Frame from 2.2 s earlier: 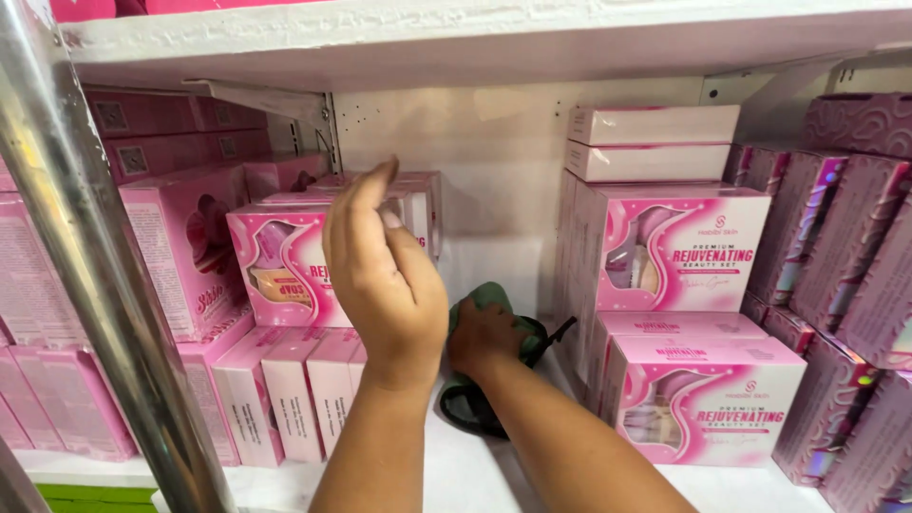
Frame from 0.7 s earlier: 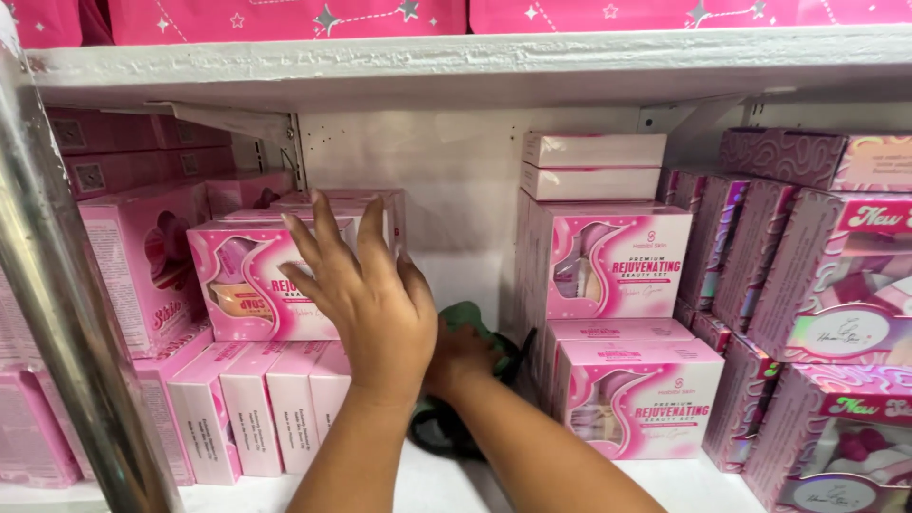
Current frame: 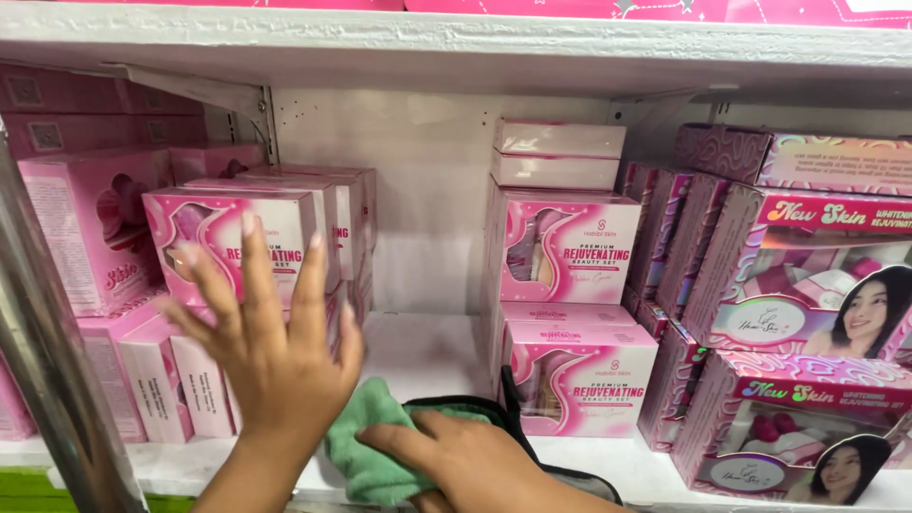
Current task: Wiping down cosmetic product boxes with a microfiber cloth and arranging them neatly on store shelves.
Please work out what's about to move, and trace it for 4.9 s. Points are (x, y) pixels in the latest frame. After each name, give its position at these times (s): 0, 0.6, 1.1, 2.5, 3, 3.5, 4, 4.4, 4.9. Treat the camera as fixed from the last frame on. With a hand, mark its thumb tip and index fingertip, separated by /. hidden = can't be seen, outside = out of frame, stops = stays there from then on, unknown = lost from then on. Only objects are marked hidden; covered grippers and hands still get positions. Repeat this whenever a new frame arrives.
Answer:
green microfiber cloth: (399, 449) (420, 427) (417, 446) (415, 355) (412, 424) (446, 358) (438, 363) (447, 353) (485, 306)
pink and white Rejuvenating beauty set box: (232, 249) (232, 249) (232, 249) (232, 249) (232, 249) (255, 250) (259, 260) (276, 262) (358, 305)
left hand: (341, 306)/(310, 243) (343, 344)/(277, 282) (336, 358)/(274, 291) (334, 352)/(280, 292) (289, 295)/(241, 238) (238, 262)/(224, 175) (241, 250)/(195, 181) (284, 263)/(153, 150) (362, 320)/(305, 274)
right hand: (425, 500)/(368, 429) (380, 411)/(374, 364) (381, 459)/(362, 407) (386, 331)/(400, 301) (398, 422)/(400, 363) (462, 325)/(509, 271) (450, 328)/(495, 270) (456, 323)/(502, 270) (477, 342)/(553, 273)

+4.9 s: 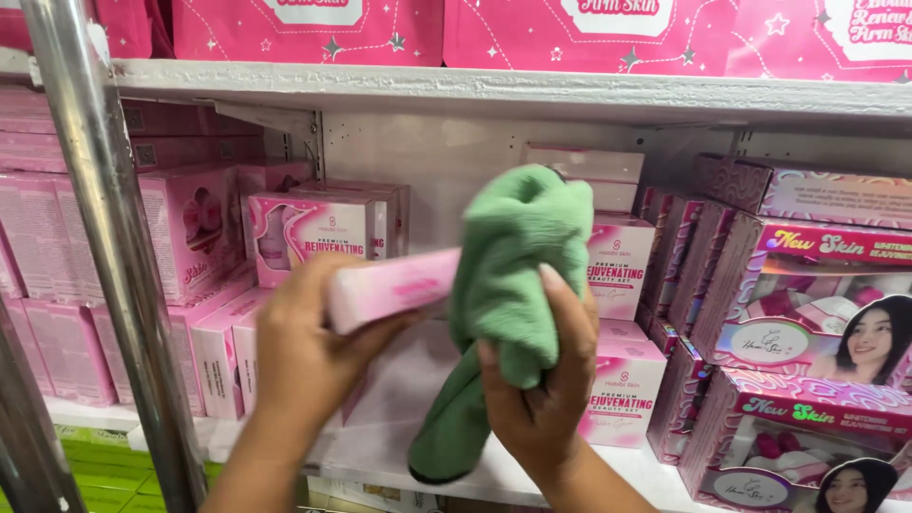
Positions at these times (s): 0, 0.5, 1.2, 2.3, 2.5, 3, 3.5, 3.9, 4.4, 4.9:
green microfiber cloth: (506, 299) (536, 289) (502, 325) (514, 294) (550, 288) (598, 326) (614, 299) (605, 291) (589, 303) (582, 305)
pink and white Rejuvenating beauty set box: (399, 299) (448, 281) (445, 231) (448, 295) (482, 305) (481, 261) (457, 258) (459, 280) (467, 299) (465, 312)
left hand: (404, 310)/(361, 269) (464, 299)/(417, 267) (402, 256)/(400, 243) (458, 294)/(449, 275) (475, 313)/(452, 277) (413, 242)/(430, 260) (402, 239)/(400, 244) (456, 273)/(419, 261) (453, 277)/(434, 231) (456, 289)/(479, 268)
right hand: (498, 329)/(561, 275) (548, 292)/(549, 224) (521, 312)/(546, 251) (494, 305)/(483, 230) (537, 239)/(555, 181) (588, 240)/(561, 227) (607, 262)/(611, 231) (609, 256)/(639, 216) (591, 291)/(613, 230) (588, 291)/(609, 232)

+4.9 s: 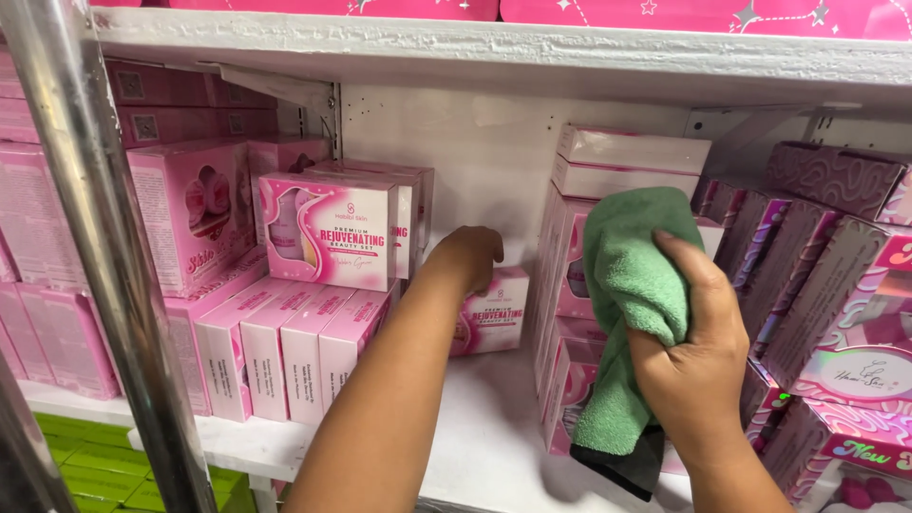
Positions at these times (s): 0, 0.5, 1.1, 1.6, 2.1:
green microfiber cloth: (631, 321) (623, 313) (617, 316) (628, 316) (644, 285)
pink and white Rejuvenating beauty set box: (484, 311) (492, 294) (495, 283) stops
left hand: (476, 286)/(501, 263) (485, 297)/(490, 253) (479, 297)/(476, 245) (499, 303)/(471, 238) (442, 216)/(422, 144)
right hand: (637, 304)/(671, 239) (632, 312)/(653, 242) (627, 316)/(646, 242) (629, 334)/(625, 245) (639, 275)/(689, 195)

